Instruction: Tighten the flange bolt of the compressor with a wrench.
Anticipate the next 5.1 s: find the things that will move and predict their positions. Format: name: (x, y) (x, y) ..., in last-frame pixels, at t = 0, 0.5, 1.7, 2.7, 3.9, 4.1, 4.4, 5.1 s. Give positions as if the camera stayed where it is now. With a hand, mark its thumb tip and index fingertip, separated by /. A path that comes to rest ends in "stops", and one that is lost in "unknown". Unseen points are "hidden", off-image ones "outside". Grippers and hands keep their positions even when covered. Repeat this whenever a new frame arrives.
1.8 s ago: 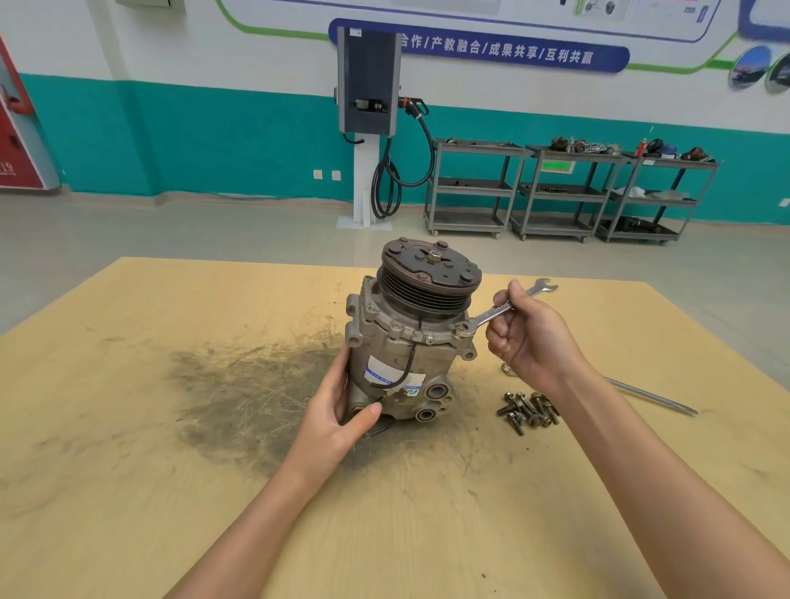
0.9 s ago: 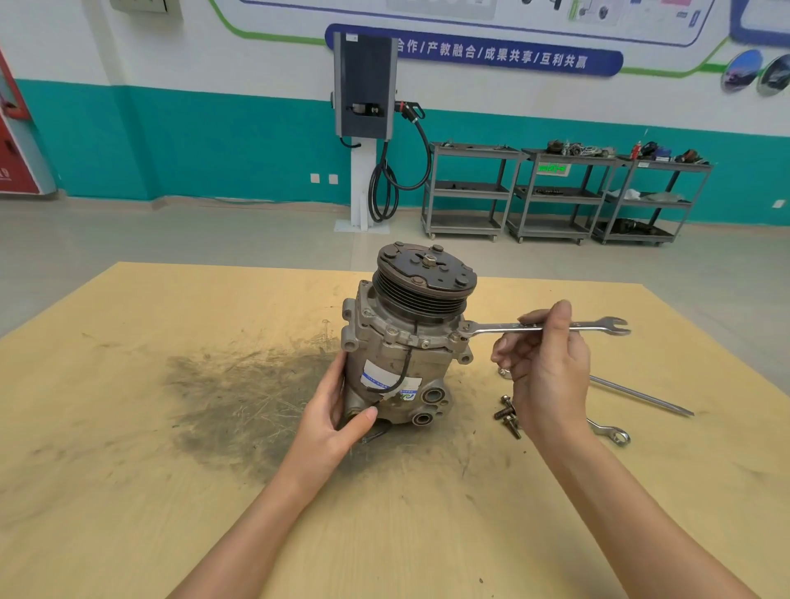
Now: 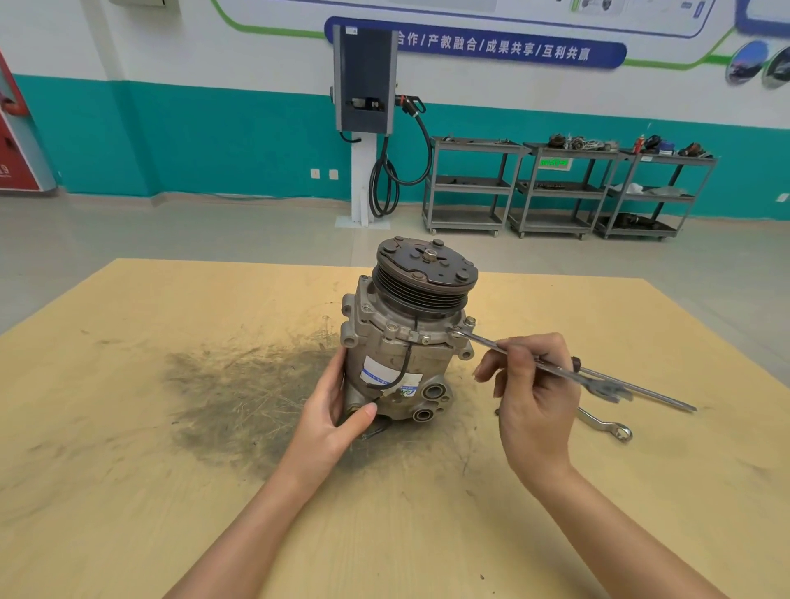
silver open-end wrench: (535, 361) (531, 321) (513, 308) (525, 322) (538, 368) (539, 358) (534, 350) (537, 357)
right hand: (517, 332)/(506, 341) (548, 295)/(517, 318) (518, 281)/(498, 305) (536, 298)/(507, 319) (528, 341)/(499, 354) (543, 336)/(504, 347) (540, 330)/(506, 342) (538, 339)/(502, 348)

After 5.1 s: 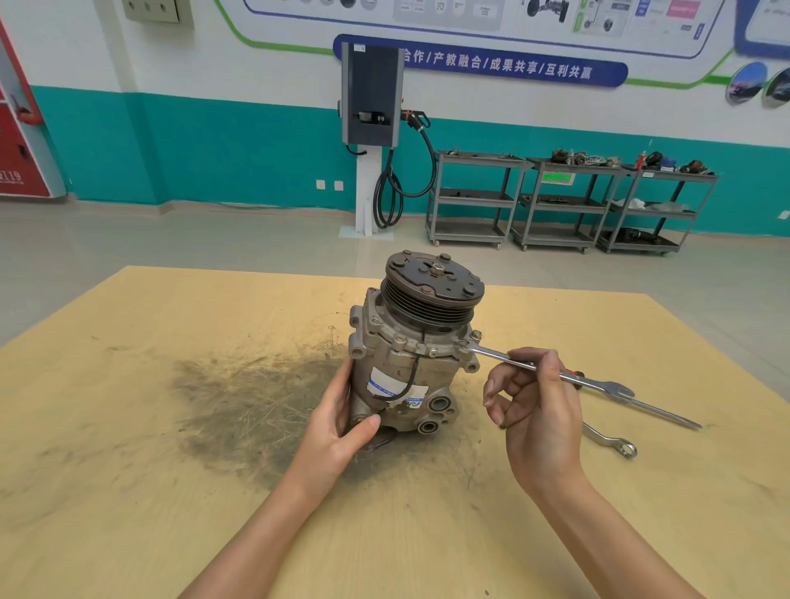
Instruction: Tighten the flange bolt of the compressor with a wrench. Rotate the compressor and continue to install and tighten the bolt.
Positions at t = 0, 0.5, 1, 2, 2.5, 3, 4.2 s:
silver open-end wrench: (543, 371) (544, 371) (545, 374) (600, 452) (515, 445) (507, 442) (505, 441)
left hand: (382, 420)/(353, 359) (373, 423)/(352, 360) (373, 423)/(353, 360) (373, 421)/(355, 360) (381, 421)/(358, 361) (383, 421)/(354, 358) (335, 375)/(331, 348)
right hand: (544, 353)/(509, 361) (543, 350)/(509, 359) (542, 357)/(507, 364) (629, 477)/(576, 438) (525, 453)/(493, 433) (508, 431)/(482, 399) (405, 295)/(399, 258)

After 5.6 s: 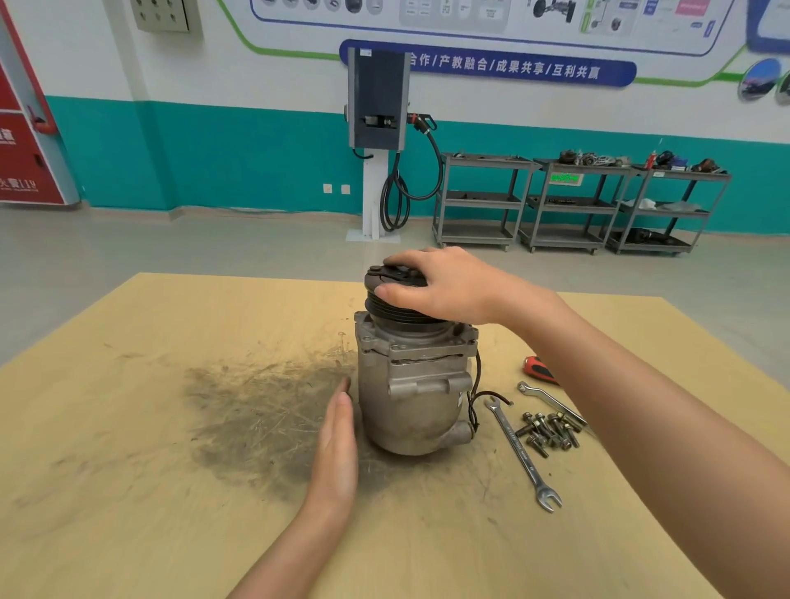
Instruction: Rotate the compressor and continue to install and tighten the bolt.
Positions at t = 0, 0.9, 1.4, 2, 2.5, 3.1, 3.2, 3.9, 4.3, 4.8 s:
hex flange bolt: hidden hidden hidden (540, 415) (483, 312) (470, 317) stops
left hand: (345, 392)/(349, 370) (359, 393)/(373, 371) (363, 391)/(373, 371) (361, 392)/(367, 370) stops
right hand: (372, 285)/(383, 260) (568, 416)/(558, 408) (558, 417)/(556, 409) (536, 405)/(539, 402) (484, 302)/(485, 294) (467, 308)/(469, 304) (469, 313)/(470, 310) (469, 313)/(467, 315) stops

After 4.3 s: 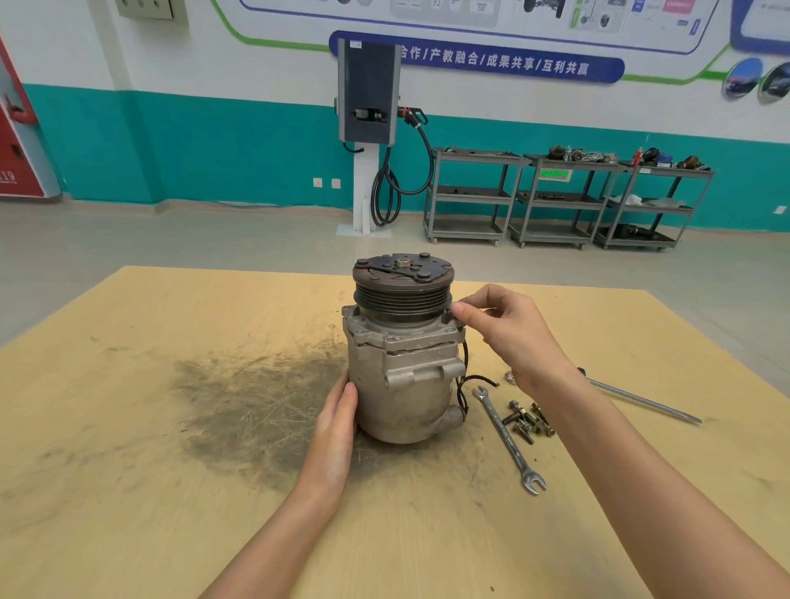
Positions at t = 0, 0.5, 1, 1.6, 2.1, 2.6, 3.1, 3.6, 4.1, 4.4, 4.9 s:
right hand: (449, 301)/(455, 308) (451, 301)/(455, 304) (457, 309)/(453, 303) (465, 308)/(450, 301) (461, 307)/(452, 303) (454, 309)/(456, 305) (456, 310)/(457, 307) (463, 305)/(459, 302) (469, 306)/(452, 301) (469, 303)/(454, 301) (459, 310)/(455, 303)

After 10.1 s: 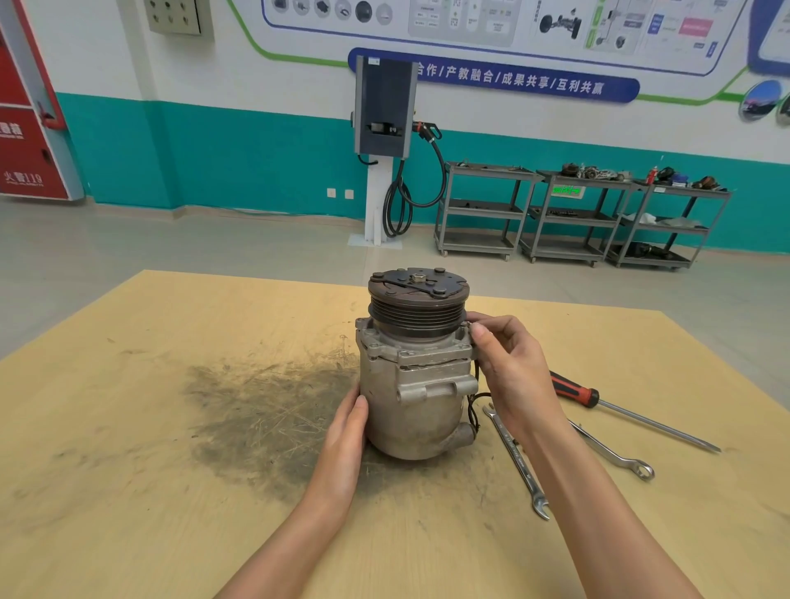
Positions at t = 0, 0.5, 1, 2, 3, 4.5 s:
right hand: (472, 329)/(470, 325) (470, 328)/(469, 324) (475, 328)/(464, 322) (470, 325)/(468, 324) (469, 330)/(471, 331) (505, 339)/(498, 332)

